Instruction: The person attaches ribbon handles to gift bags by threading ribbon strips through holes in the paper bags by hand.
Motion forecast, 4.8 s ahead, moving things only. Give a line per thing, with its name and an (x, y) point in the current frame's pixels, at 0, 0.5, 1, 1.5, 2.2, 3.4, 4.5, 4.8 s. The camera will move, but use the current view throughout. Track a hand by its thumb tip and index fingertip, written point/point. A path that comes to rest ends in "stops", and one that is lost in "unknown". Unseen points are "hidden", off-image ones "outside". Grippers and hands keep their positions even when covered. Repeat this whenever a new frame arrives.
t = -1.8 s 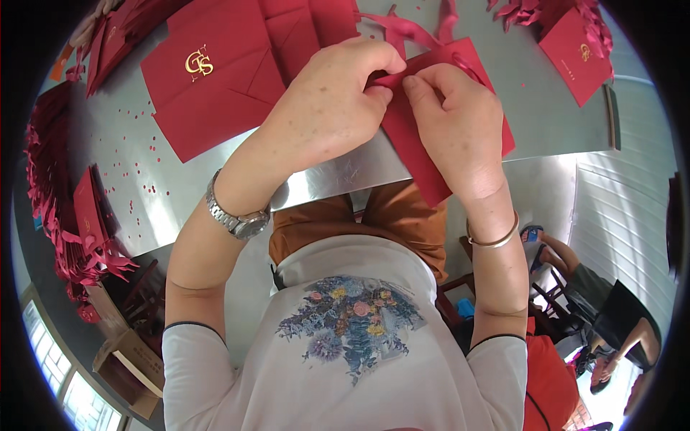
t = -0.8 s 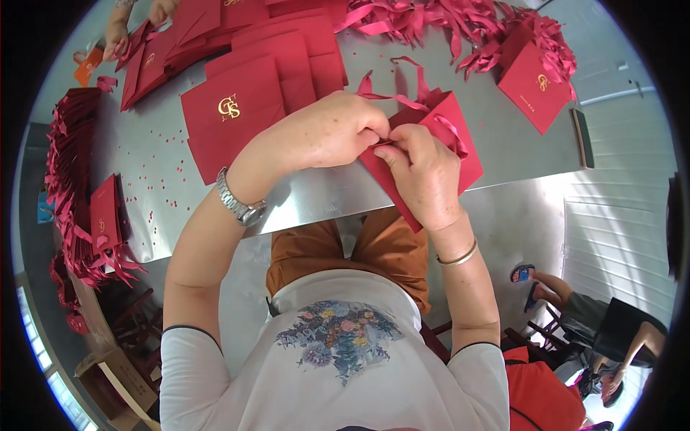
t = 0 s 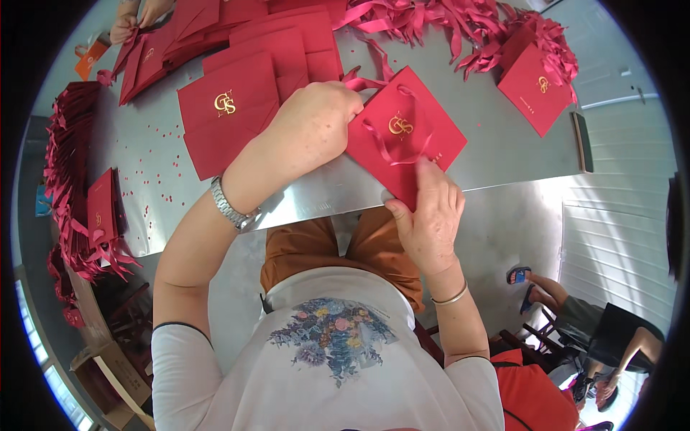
red gift bag with gold logo: (406, 137) (404, 140) (406, 140) (405, 137) (403, 138) (558, 106) (530, 95) (525, 86)
pink ribbon strip: (401, 162) (400, 163) (363, 133) (371, 120) (369, 116) hidden hidden hidden
left hand: (346, 114)/(353, 111) (343, 126)/(351, 130) (282, 68)/(286, 66) (339, 79)/(356, 70) (346, 71)/(343, 62) (387, 154)/(396, 136) (412, 155)/(416, 145) (401, 141)/(407, 130)
right hand: (389, 203)/(422, 158) (394, 207)/(409, 171) (397, 207)/(408, 172) (397, 207)/(409, 175) (391, 205)/(403, 174) (534, 125)/(552, 128) (540, 127)/(555, 126) (536, 117)/(547, 114)

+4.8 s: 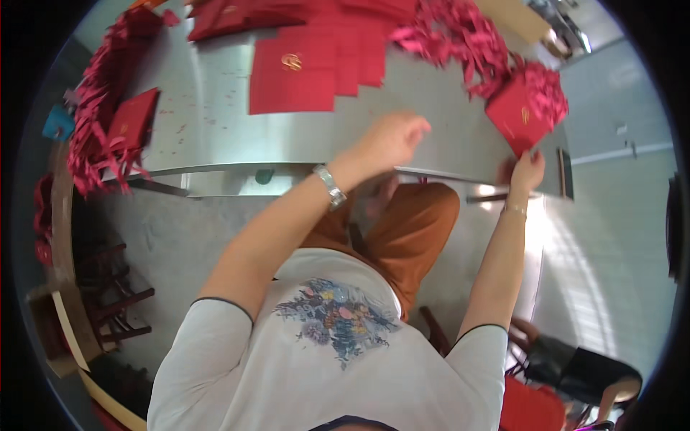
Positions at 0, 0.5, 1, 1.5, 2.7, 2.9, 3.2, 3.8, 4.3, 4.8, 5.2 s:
red gift bag with gold logo: (292, 75) (292, 75) (292, 75) (296, 78) (388, 110) (391, 115) (387, 132) (385, 135) (385, 141) stops
pink ribbon strip: hidden hidden hidden hidden (463, 84) (462, 81) (457, 89) (459, 95) (461, 101) stops
left hand: (420, 136)/(426, 130) (413, 134)/(419, 128) (419, 145)/(427, 140) (304, 48)/(307, 33) (394, 80)/(397, 69) (396, 85)/(401, 74) (406, 101)/(406, 95) (404, 106)/(410, 100) (399, 110)/(402, 109) (410, 93)/(413, 96) (410, 103)/(419, 103)
right hand: (527, 152)/(537, 152) (525, 156)/(531, 153) (528, 158)/(537, 158) (511, 126)/(518, 112) (458, 109)/(462, 109) (452, 108)/(453, 107) (426, 113)/(429, 109) (424, 112)/(425, 112) (419, 109)/(424, 115) (417, 114)/(428, 103) (416, 121)/(432, 111)

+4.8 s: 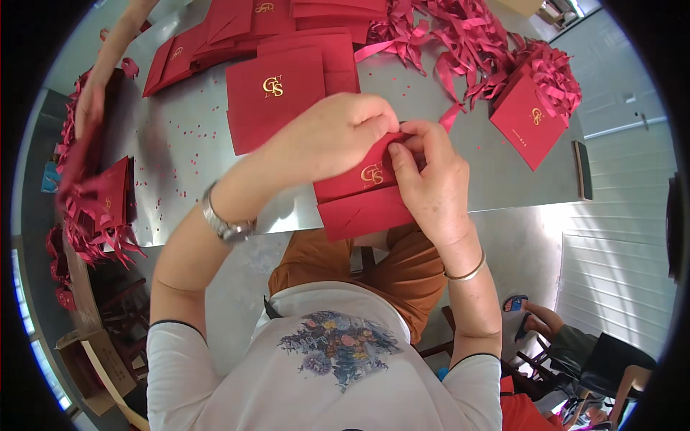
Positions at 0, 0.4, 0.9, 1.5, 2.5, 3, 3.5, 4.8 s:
red gift bag with gold logo: (369, 185) (367, 190) (372, 189) (383, 190) (387, 177) (400, 185) (392, 187) (395, 177)
pink ribbon strip: (448, 116) (448, 121) (401, 140) (415, 147) (467, 171) (440, 155) (424, 146) (396, 115)
left hand: (382, 124)/(387, 123) (385, 136)/(397, 131) (347, 93)/(346, 89) (350, 157)/(344, 152) (358, 135)/(359, 135) (372, 145)/(376, 143) (369, 149)/(375, 147) (361, 146)/(371, 137)
right hand: (396, 148)/(408, 130) (397, 157)/(415, 140) (403, 161)/(417, 145) (410, 159)/(426, 138) (524, 276)/(535, 225) (476, 199)/(475, 184) (386, 168)/(388, 164) (382, 146)/(384, 149)

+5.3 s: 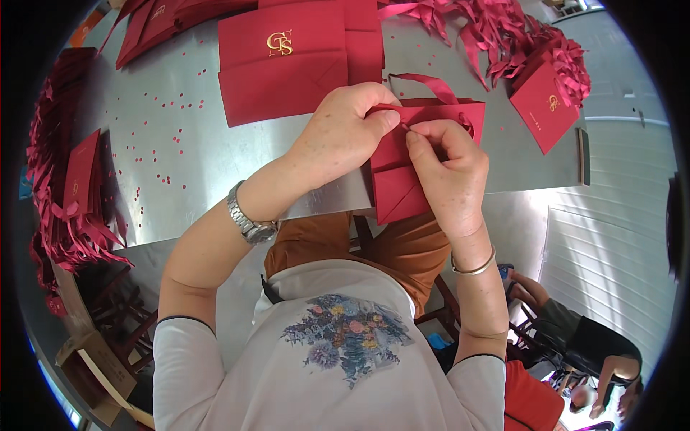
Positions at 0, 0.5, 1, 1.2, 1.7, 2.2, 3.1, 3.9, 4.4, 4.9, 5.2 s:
red gift bag with gold logo: (425, 159) (418, 162) (423, 153) (423, 148) (428, 150) (427, 147) (419, 160) (421, 160) (434, 147) (439, 154) (445, 151)
pink ribbon strip: (459, 114) (448, 106) (445, 98) (429, 81) (456, 95) (453, 92) (456, 120) (454, 115) (452, 82) (476, 121) (475, 113)
left hand: (392, 116)/(392, 114) (391, 119)/(393, 114) (385, 122)/(396, 109) (386, 124)/(394, 111) (390, 114)/(394, 109) (390, 115)/(392, 106) (386, 128)/(389, 127) (388, 125)/(393, 117) (398, 122)/(404, 113) (400, 119)/(415, 112) (391, 118)/(400, 111)
right hand: (411, 136)/(416, 132) (413, 130)/(412, 128) (411, 122)/(419, 127) (414, 118)/(411, 120) (413, 122)/(411, 123) (415, 116)/(416, 118) (410, 140)/(415, 136) (408, 137)/(412, 140) (412, 121)/(423, 107) (409, 141)/(423, 129) (409, 147)/(422, 120)

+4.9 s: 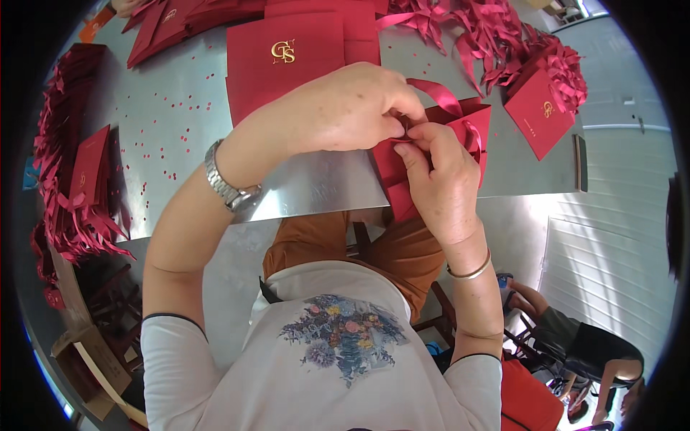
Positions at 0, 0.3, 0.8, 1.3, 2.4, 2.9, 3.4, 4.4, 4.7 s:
red gift bag with gold logo: (431, 157) (437, 154) (419, 148) (417, 149) (418, 158) (487, 146) (396, 153) (386, 169) (383, 173)
pink ribbon strip: (466, 125) (467, 118) (412, 143) (402, 117) (396, 128) (434, 103) (451, 92) stops
pink ribbon strip: hidden hidden hidden hidden hidden hidden (482, 66) (503, 153) (508, 143)
left hand: (395, 124)/(409, 118) (386, 123)/(395, 117) (359, 94)/(363, 91) (352, 59)/(382, 40) (378, 128)/(368, 123) (420, 133)/(410, 122) (388, 106)/(397, 93) (409, 131)/(413, 114) (406, 134)/(410, 118)
right hand: (403, 145)/(416, 134) (404, 151)/(415, 124) (409, 191)/(469, 150) (408, 190)/(443, 157) (405, 204)/(434, 168) (469, 199)/(484, 179) (470, 153)/(475, 122) (456, 214)/(465, 204) (462, 184)/(471, 184)

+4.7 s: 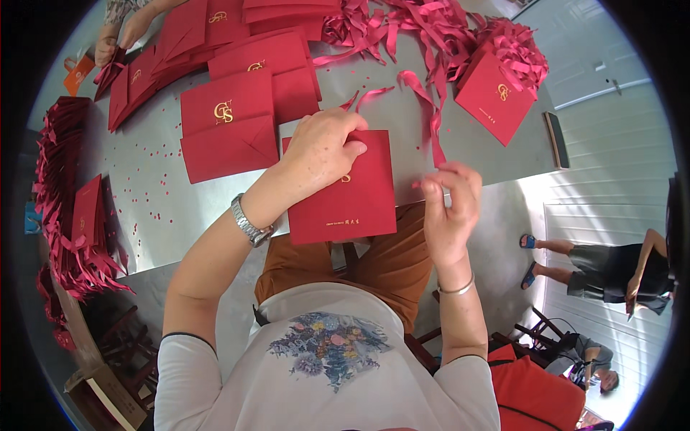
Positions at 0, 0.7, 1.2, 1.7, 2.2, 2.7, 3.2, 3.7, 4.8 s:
red gift bag with gold logo: (341, 187) (341, 208) (318, 170) (308, 173) (327, 192) (313, 190) (310, 184) (315, 194) (317, 198)
pink ribbon strip: (436, 129) (448, 115) (397, 94) (410, 130) (410, 130) (410, 130) (410, 130) (410, 130) (392, 112)
left hand: (357, 147)/(358, 131) (368, 154)/(360, 148) (311, 104)/(308, 108) (303, 99)/(300, 109) (340, 126)/(331, 132) (328, 124)/(321, 129) (332, 120)/(324, 125) (333, 124)/(325, 130) (338, 127)/(329, 131)
right hand: (417, 184)/(426, 182) (373, 158)/(376, 158) (418, 115)/(420, 98) (415, 86)/(421, 66) unknown

